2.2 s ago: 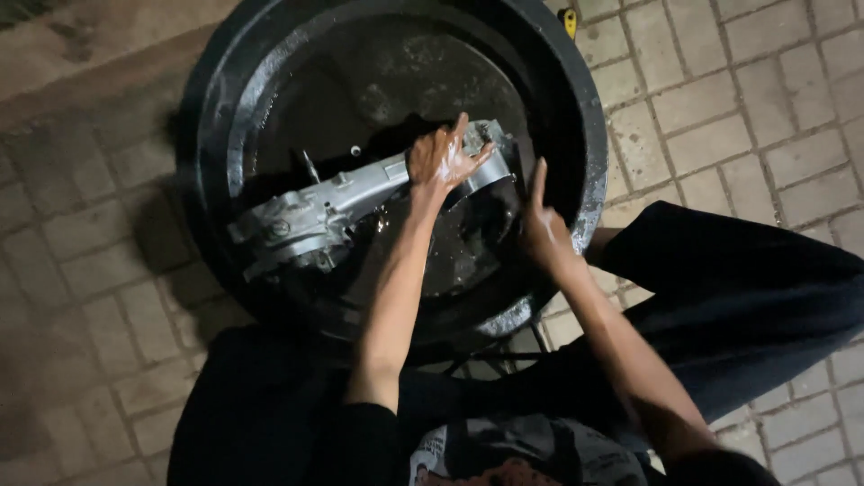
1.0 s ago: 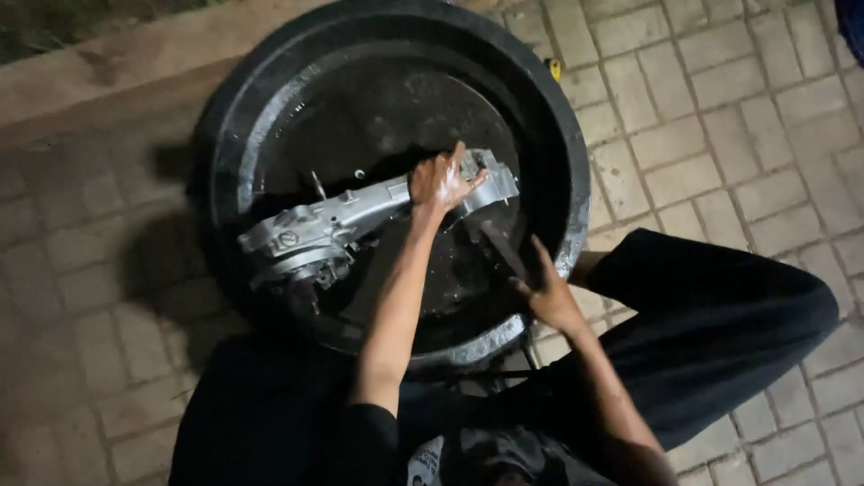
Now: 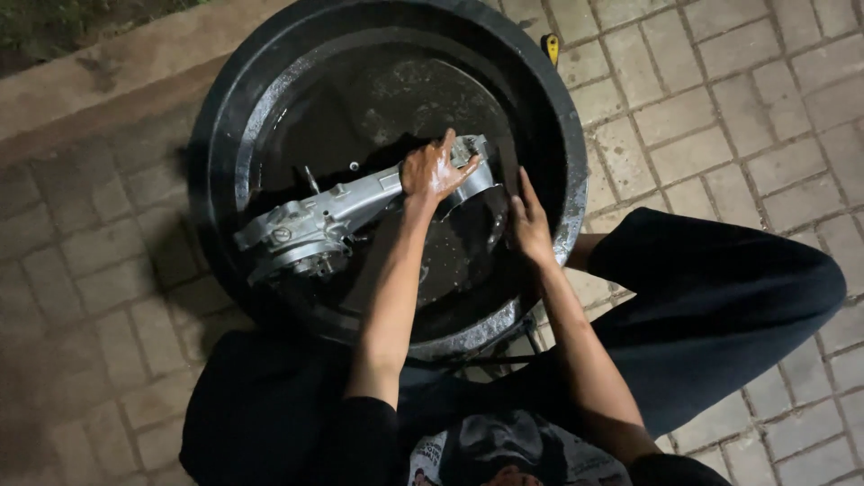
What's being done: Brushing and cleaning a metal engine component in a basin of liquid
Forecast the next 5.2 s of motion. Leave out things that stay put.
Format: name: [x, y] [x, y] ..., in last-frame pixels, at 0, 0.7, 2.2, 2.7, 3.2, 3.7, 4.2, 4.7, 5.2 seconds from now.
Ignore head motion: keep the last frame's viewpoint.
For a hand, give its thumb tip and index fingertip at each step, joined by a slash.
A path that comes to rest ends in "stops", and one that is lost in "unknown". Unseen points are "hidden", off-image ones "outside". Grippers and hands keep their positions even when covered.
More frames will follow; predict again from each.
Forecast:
dark wooden-handled scrub brush: [512, 180] [512, 163] [516, 188] [508, 167] [502, 152] [497, 144] [492, 144] [495, 155] [505, 174]
right hand: [515, 197]/[521, 165] [513, 176]/[519, 144] [523, 235]/[513, 199] [523, 208]/[513, 158] [507, 185]/[505, 140] [506, 184]/[501, 129] [506, 179]/[494, 128] [505, 196]/[499, 141] [512, 233]/[509, 168]

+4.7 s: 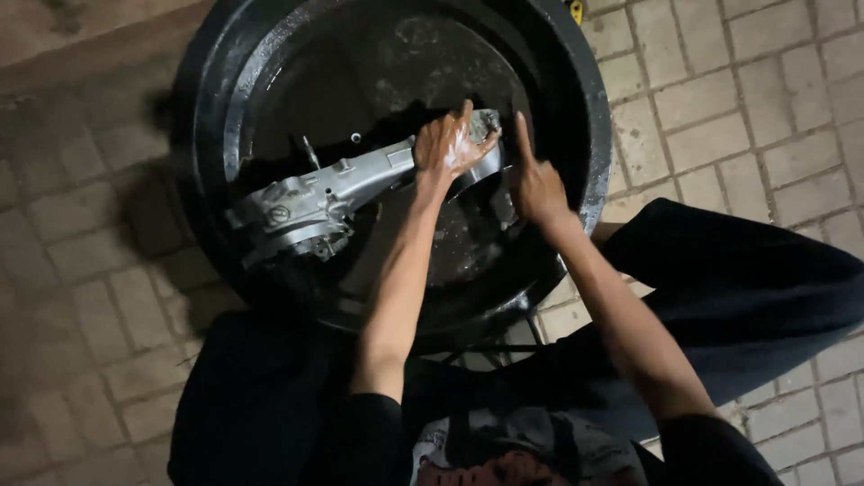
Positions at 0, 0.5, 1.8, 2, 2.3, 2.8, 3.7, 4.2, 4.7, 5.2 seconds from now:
dark wooden-handled scrub brush: [514, 132] [523, 154] [516, 140] [537, 197] [528, 219] [538, 172] [529, 159] [531, 170] [532, 151] [522, 131]
right hand: [521, 177]/[521, 117] [526, 217]/[529, 147] [520, 184]/[522, 124] [535, 228]/[537, 172] [529, 243]/[534, 192] [545, 193]/[548, 152] [529, 200]/[528, 156] [527, 206]/[530, 163] [529, 190]/[531, 147] [522, 168]/[523, 120]

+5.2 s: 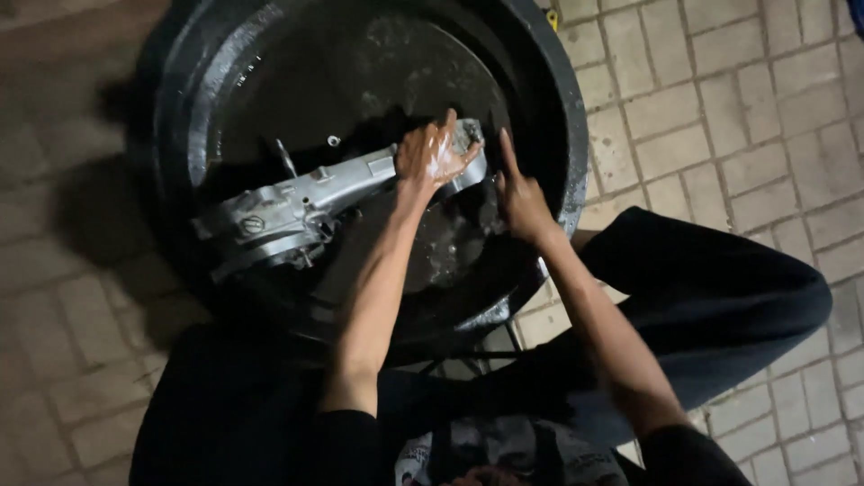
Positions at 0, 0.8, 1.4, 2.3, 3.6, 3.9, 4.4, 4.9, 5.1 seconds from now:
silver metal engine casing: [347, 182] [347, 186] [348, 184] [348, 185] [349, 184] [351, 186] [354, 181] [360, 178] [366, 182]
dark wooden-handled scrub brush: [499, 146] [508, 178] [501, 138] [504, 149] [510, 168] [507, 139] [509, 157] [513, 155] [501, 121]
right hand: [500, 181]/[501, 135] [509, 201]/[508, 159] [502, 169]/[504, 126] [500, 181]/[502, 134] [510, 196]/[507, 146] [504, 163]/[508, 121] [506, 186]/[510, 139] [501, 185]/[511, 134] [498, 143]/[508, 102]

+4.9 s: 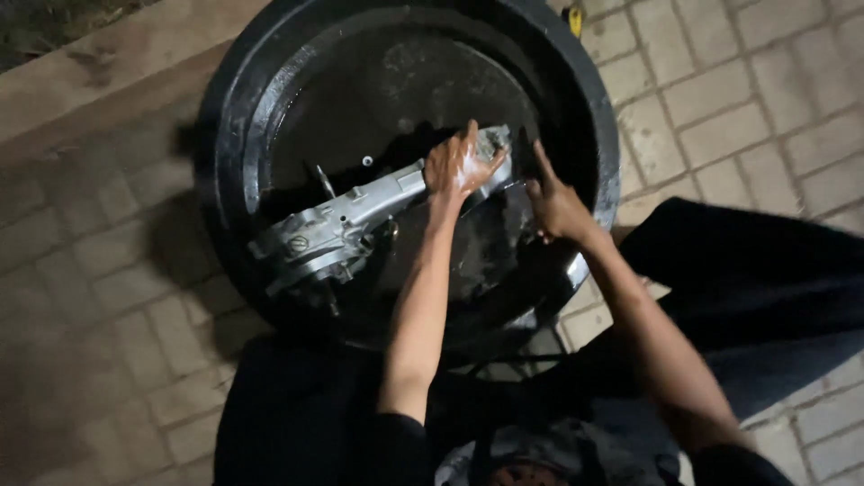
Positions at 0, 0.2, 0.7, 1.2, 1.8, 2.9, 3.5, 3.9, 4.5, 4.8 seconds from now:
dark wooden-handled scrub brush: [531, 162] [521, 126] [518, 122] [522, 139] [530, 173] [527, 173] [522, 149] [505, 272] [469, 251] [547, 192]
right hand: [520, 194]/[527, 141] [520, 149]/[527, 106] [517, 152]/[527, 153] [526, 156]/[530, 115] [535, 198]/[536, 154] [524, 202]/[525, 150] [524, 174]/[525, 129] [514, 302]/[508, 258] [485, 272]/[488, 267] [554, 219]/[556, 172]

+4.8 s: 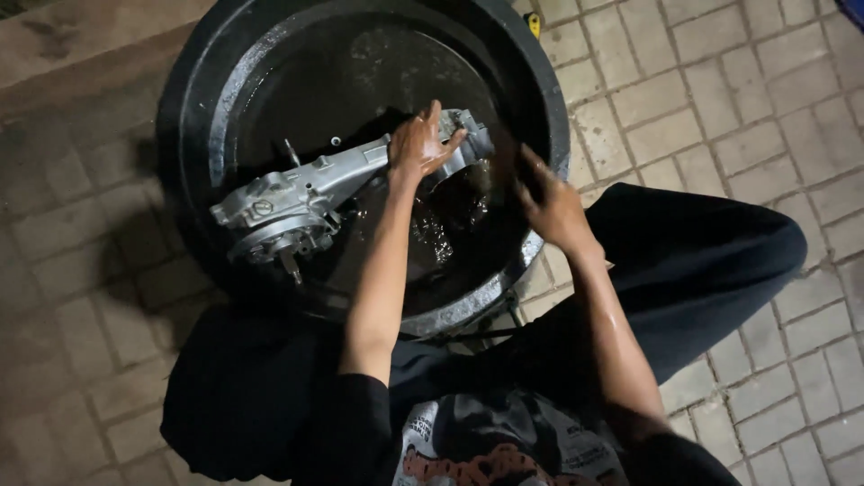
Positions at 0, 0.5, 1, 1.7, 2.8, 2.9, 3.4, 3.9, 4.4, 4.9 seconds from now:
dark wooden-handled scrub brush: [512, 165] [502, 141] [497, 130] [455, 233] hidden hidden [490, 124] [457, 184] [479, 164] [455, 202]
left hand: [461, 133]/[435, 105] [462, 131]/[437, 111] [462, 131]/[437, 116] [459, 131]/[437, 98] [421, 215]/[410, 211] [435, 223]/[423, 218] [450, 244]/[448, 221] [452, 234]/[451, 214] [447, 228]/[443, 210] [454, 218]/[451, 197]
right hand: [518, 191]/[519, 147] [503, 171]/[512, 138] [503, 145]/[504, 118] [481, 263]/[474, 244] [448, 192]/[450, 200] [449, 201]/[452, 209] [502, 134]/[494, 118] [470, 185]/[469, 187] [495, 166]/[484, 153] [459, 211]/[463, 197]

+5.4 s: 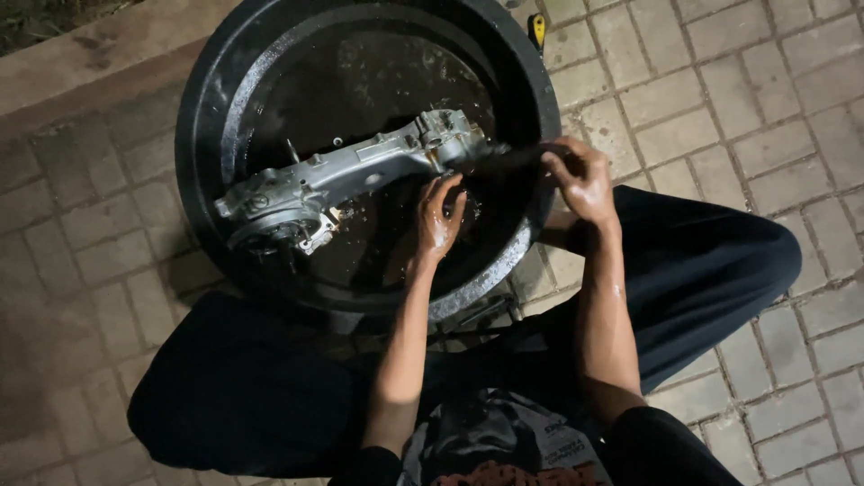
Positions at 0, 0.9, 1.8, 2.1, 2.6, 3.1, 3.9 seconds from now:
dark wooden-handled scrub brush: [513, 158] [561, 101] [549, 112] [550, 115] [543, 122] [554, 126] [565, 149]
left hand: [467, 195]/[466, 177] [486, 231]/[485, 224] [485, 228]/[485, 227] [485, 231]/[484, 231] [484, 234]/[484, 232] stops
right hand: [545, 158]/[547, 146] [566, 145]/[578, 140] [551, 158]/[566, 143] [554, 151]/[566, 136] [549, 154]/[564, 139] [550, 159]/[570, 146] [613, 103]/[608, 105]

